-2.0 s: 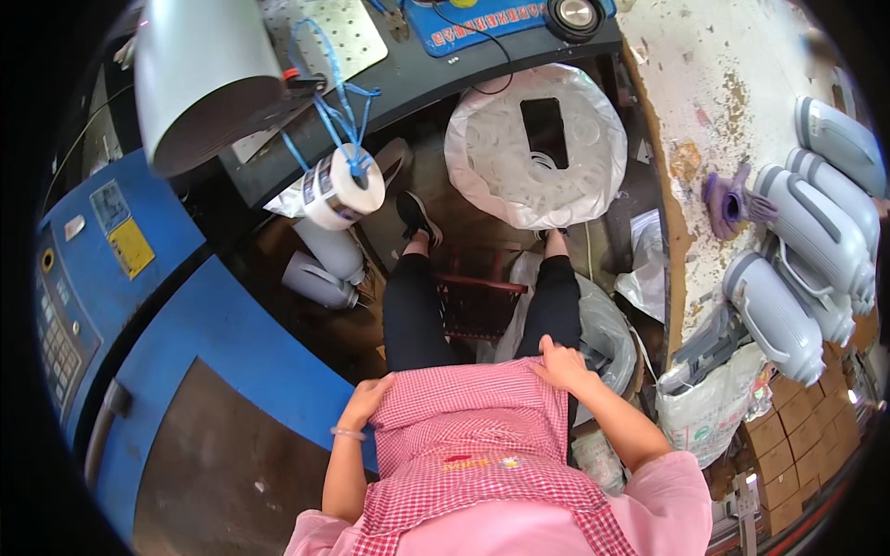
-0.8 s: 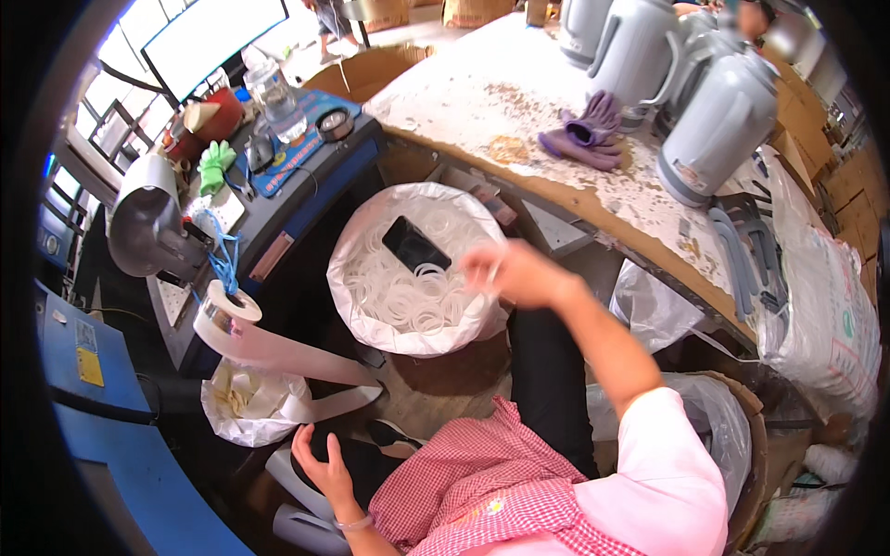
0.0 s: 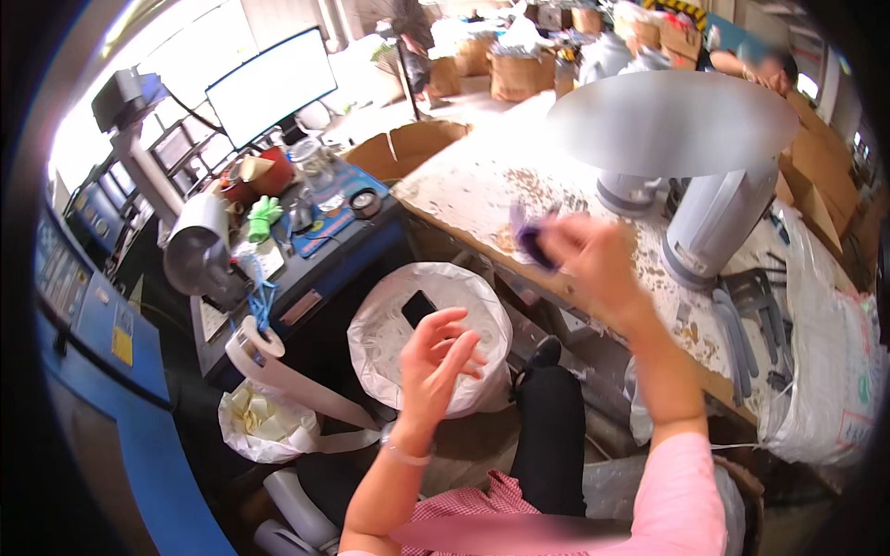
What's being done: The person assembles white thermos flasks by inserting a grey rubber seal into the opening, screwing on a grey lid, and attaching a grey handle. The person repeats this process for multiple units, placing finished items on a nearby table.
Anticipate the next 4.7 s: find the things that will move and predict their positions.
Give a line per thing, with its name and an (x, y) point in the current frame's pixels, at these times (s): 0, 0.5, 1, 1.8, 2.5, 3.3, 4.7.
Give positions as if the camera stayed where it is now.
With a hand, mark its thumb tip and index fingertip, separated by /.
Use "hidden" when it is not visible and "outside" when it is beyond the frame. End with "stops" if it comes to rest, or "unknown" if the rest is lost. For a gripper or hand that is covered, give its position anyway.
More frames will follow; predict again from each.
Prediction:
purple work glove: (531, 239) (457, 378) (411, 428) (412, 411) (418, 350) (400, 411) (415, 368)
left hand: (467, 336)/(462, 315) (417, 385)/(419, 383) (406, 430)/(402, 426) (413, 428)/(416, 419) (424, 407)/(414, 396) (452, 465)/(436, 466) (430, 418)/(417, 419)
right hand: (547, 238)/(544, 231) (437, 393)/(437, 376) (411, 435)/(417, 420) (432, 443)/(424, 437) (386, 352)/(390, 329) (367, 399)/(363, 376) (376, 363)/(382, 346)

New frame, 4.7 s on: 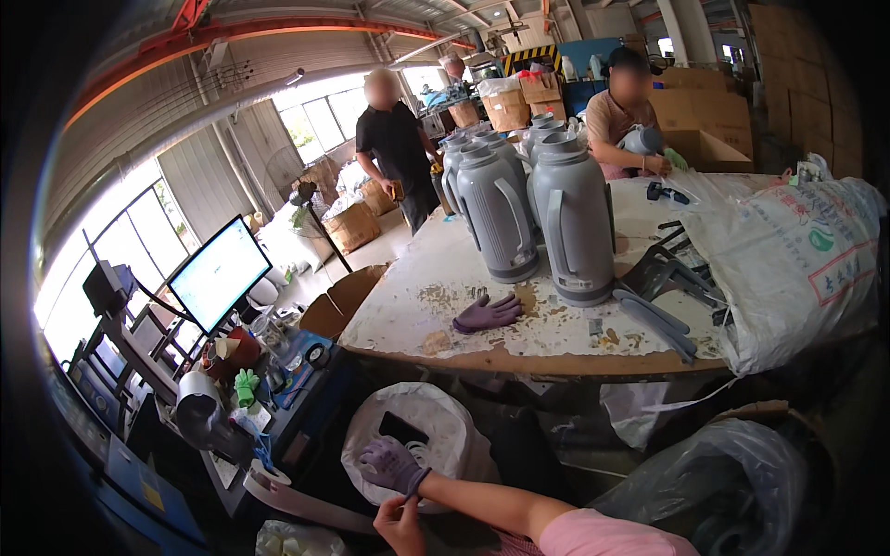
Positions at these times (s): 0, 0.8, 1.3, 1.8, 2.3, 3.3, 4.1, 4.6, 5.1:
purple work glove: (391, 466) (416, 488) hidden hidden hidden hidden hidden hidden hidden
purple work glove: (487, 313) (487, 313) (504, 312) (383, 486) (404, 532) (422, 532) (423, 530) (409, 508) (392, 508)
left hand: (414, 498)/(405, 502) (418, 496)/(427, 510) (370, 497)/(370, 489) (391, 487)/(386, 480) (399, 532)/(398, 522) (419, 540)/(411, 535) (424, 527)/(427, 527) (422, 513)/(419, 503) (387, 495)/(393, 475)
right hand: (365, 475)/(367, 461) (416, 511)/(390, 493) (458, 331)/(474, 318) (415, 497)/(397, 488) (415, 522)/(410, 525) (451, 532)/(440, 521) (458, 528)/(434, 505) (442, 545)/(411, 528) (435, 541)/(405, 530)

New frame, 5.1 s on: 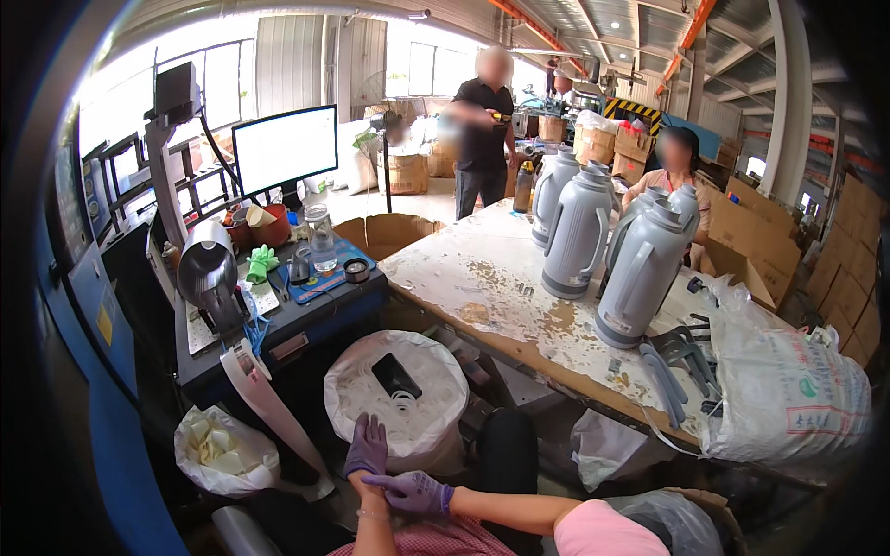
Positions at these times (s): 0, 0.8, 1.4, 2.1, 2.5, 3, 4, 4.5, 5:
white thermos flask shell: hidden hidden hidden hidden hidden hidden (303, 516) (356, 513) (390, 515)
purple work glove: (366, 448) (337, 441) (352, 441) (359, 458) (351, 463) hidden hidden hidden hidden
left hand: (355, 433)/(367, 415) (305, 424)/(319, 408) (375, 438)/(368, 423) (379, 460)/(376, 451) (379, 466)/(370, 455) (411, 480)/(396, 463) outside/(251, 534) (288, 492)/(299, 446) (360, 491)/(373, 445)
right hand: (390, 497)/(365, 475) (376, 486)/(355, 475) (367, 472)/(367, 460) (368, 493)/(360, 486) (344, 496)/(341, 501) (352, 521)/(328, 505) (352, 491)/(349, 490) (452, 508)/(414, 502) (346, 488)/(347, 466)

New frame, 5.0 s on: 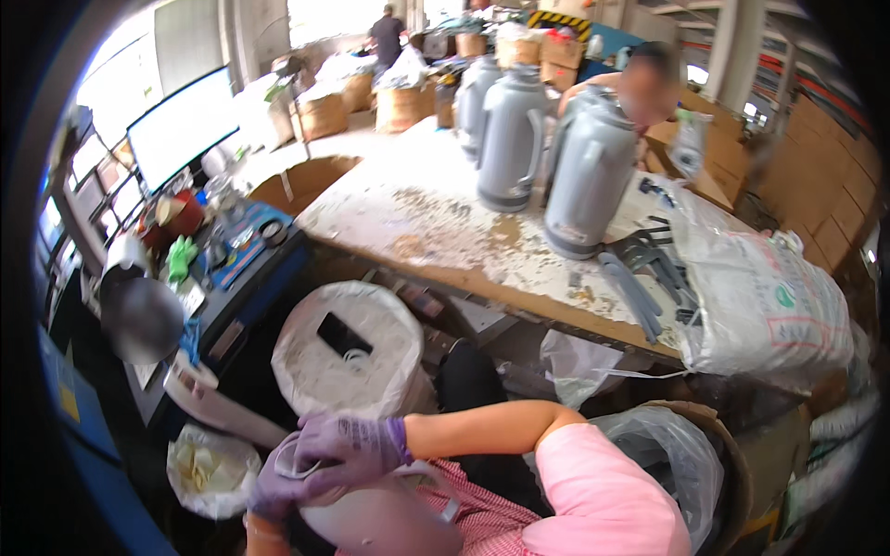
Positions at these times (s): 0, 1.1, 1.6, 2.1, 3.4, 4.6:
white thermos flask shell: (373, 507) (202, 411) (224, 420) (242, 472) (275, 449) (322, 435)
translucent seal ring: hidden hidden (366, 309) (317, 470) hidden hidden
printed sticker label: hidden hidden hidden hidden (202, 378) (324, 400)
left hand: (333, 492)/(333, 433) (240, 502)/(232, 451) (302, 495)/(255, 457) (346, 472)/(292, 446) (379, 525)/(319, 504) (393, 524)/(324, 510)
right hand: (319, 492)/(314, 465) (346, 169)/(361, 132) (364, 319)/(368, 313) (341, 481)/(327, 478) (183, 368)/(181, 361) (333, 386)/(343, 387)

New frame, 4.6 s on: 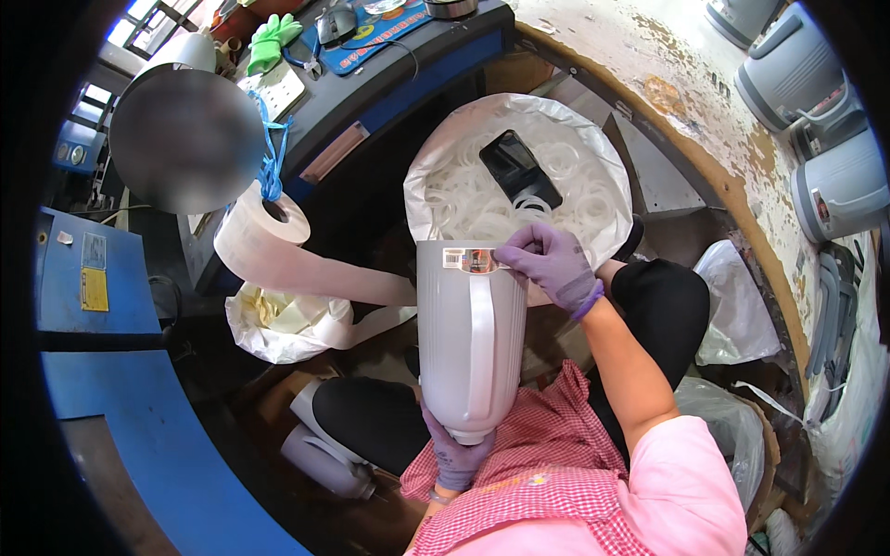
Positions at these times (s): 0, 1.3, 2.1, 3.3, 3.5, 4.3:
white thermos flask shell: (181, 122) (181, 122) (135, 375) (456, 481) (454, 524) (515, 508)
white thermos flask shell: (471, 338) (472, 278) (144, 100) hidden hidden hidden
printed sticker label: (470, 260) (266, 129) hidden hidden hidden hidden
left hand: (494, 429)/(422, 401) (154, 278)/(170, 247) (205, 413)/(202, 384) (302, 506)/(293, 405) outside/(253, 477) (515, 545)/(487, 551)
right hand: (500, 254)/(507, 252) (668, 240)/(637, 228) (221, 54)/(227, 47) (854, 298)/(858, 295) (850, 293)/(852, 294) (683, 327)/(659, 310)

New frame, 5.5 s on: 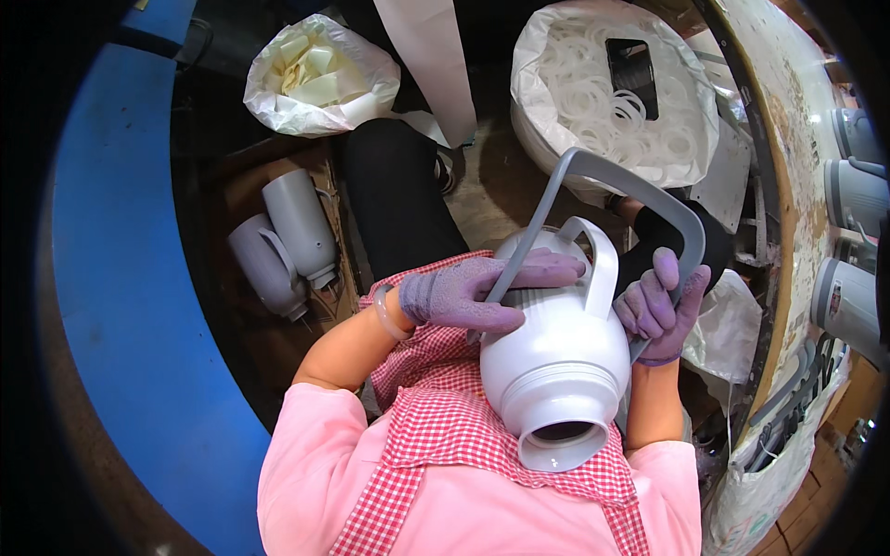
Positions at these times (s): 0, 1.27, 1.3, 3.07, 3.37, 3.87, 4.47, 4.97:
white thermos flask shell: (553, 347) (560, 265) (568, 263) (614, 327) (651, 262) (568, 311) (786, 364) (844, 353)
grey U-shaped carry handle: (633, 183) (368, 346) (372, 347) (408, 172) (271, 183) hidden (709, 406) hidden
grey flask base cap: hidden hidden hidden (723, 444) (747, 369) (651, 289) hidden hidden
left hand: (522, 327)/(572, 277) (479, 272)/(484, 146) (485, 270)/(498, 144) (451, 162)/(483, 164) (402, 123)/(424, 70) (377, 474)/(324, 519) (634, 399)/(735, 287) (377, 236)/(290, 146)
right hand: (710, 264)/(675, 287) (570, 447)/(572, 454) (565, 449)/(567, 457) (706, 452)/(728, 440) (704, 440)/(763, 329) (685, 257)/(652, 284) (778, 440)/(756, 401) (824, 377)/(836, 391)

